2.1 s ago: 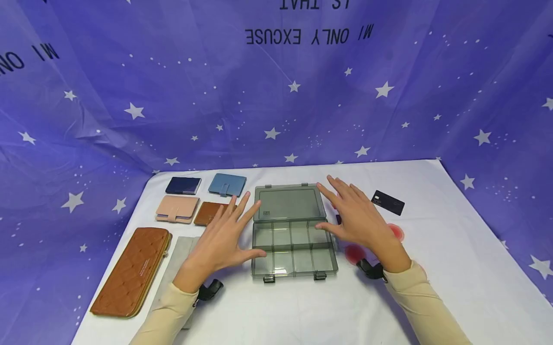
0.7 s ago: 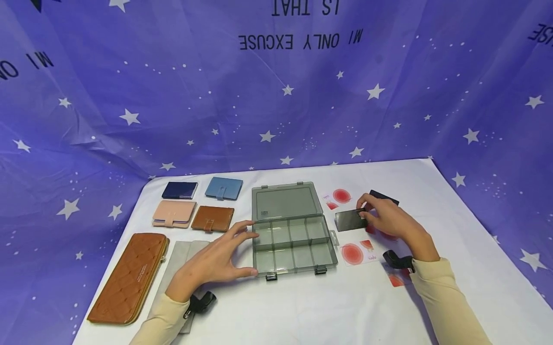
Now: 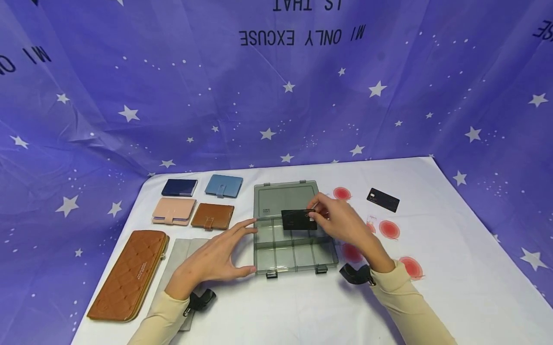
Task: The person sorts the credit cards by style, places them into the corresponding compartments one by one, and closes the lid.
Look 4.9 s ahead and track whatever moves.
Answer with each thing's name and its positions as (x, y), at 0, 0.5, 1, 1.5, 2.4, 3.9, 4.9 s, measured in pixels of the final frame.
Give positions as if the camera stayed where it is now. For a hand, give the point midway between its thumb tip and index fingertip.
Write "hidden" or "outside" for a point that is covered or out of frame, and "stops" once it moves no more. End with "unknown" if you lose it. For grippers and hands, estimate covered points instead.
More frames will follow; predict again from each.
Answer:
black credit card: (299, 219) (274, 234) (271, 235) stops
black credit card: (383, 199) (383, 199) (383, 199) (383, 199) (383, 200) (336, 198) (281, 233)
right hand: (309, 213) (284, 230) (280, 231) (324, 194) (391, 201) (347, 192) (290, 229)

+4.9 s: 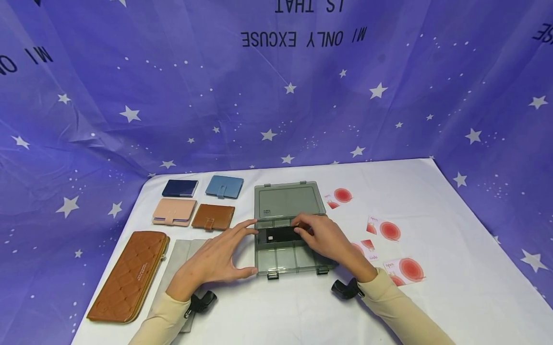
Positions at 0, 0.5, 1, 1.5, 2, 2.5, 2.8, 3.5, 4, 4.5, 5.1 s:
red and white credit card: (338, 198) (338, 198) (338, 198) (338, 198) (338, 198) (346, 202) (349, 201) (334, 205) (288, 246) (276, 259) (274, 259)
right hand: (291, 230) (282, 237) (286, 238) (321, 202) (337, 195) (348, 202) (351, 202) (343, 201) (294, 241) (282, 256) (280, 258)

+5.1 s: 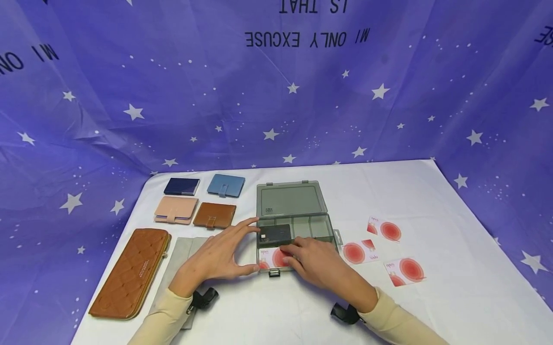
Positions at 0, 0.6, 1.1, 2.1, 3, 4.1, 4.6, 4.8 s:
red and white credit card: (385, 229) (385, 229) (385, 229) (385, 228) (317, 230) (277, 258) (275, 259) (272, 258)
right hand: (281, 257) (313, 232) (368, 218) (393, 230) (327, 227) (286, 254) (293, 253) (310, 241)

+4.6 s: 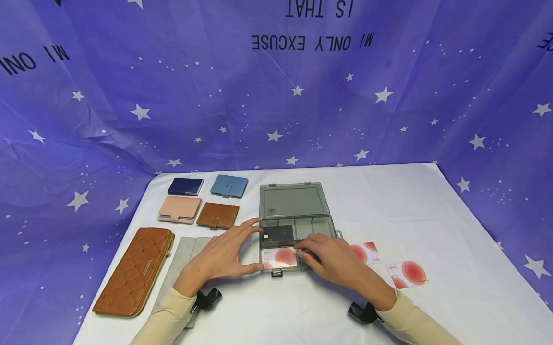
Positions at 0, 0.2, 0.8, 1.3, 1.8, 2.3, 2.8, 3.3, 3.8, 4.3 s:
red and white credit card: (364, 252) (364, 252) (364, 252) (362, 254) (366, 249) (363, 228) (315, 241) (290, 256) (283, 257) (279, 258)
right hand: (296, 253) (313, 242) (355, 242) (369, 254) (372, 251) (372, 229) (322, 237) (298, 254) (293, 255) (289, 265)

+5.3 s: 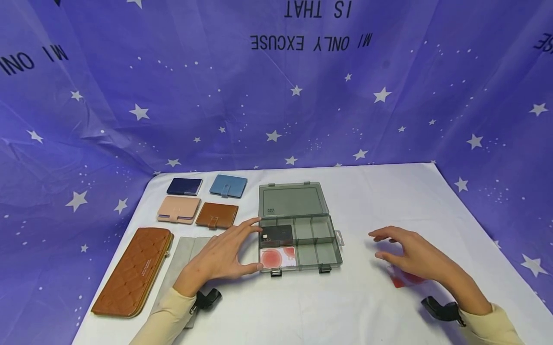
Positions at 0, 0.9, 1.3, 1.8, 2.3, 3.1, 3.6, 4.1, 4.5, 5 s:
red and white credit card: (405, 276) (405, 273) (406, 271) (372, 241) (307, 247) (278, 257) stops
left hand: (261, 248) (261, 248) (261, 248) (261, 248) (261, 248) (262, 248) (262, 242) (262, 196) (258, 197) (251, 183)
right hand: (373, 248) (416, 273) (415, 266) (386, 239) (319, 241) (286, 255) (287, 249) (318, 188) (322, 192) (332, 180)

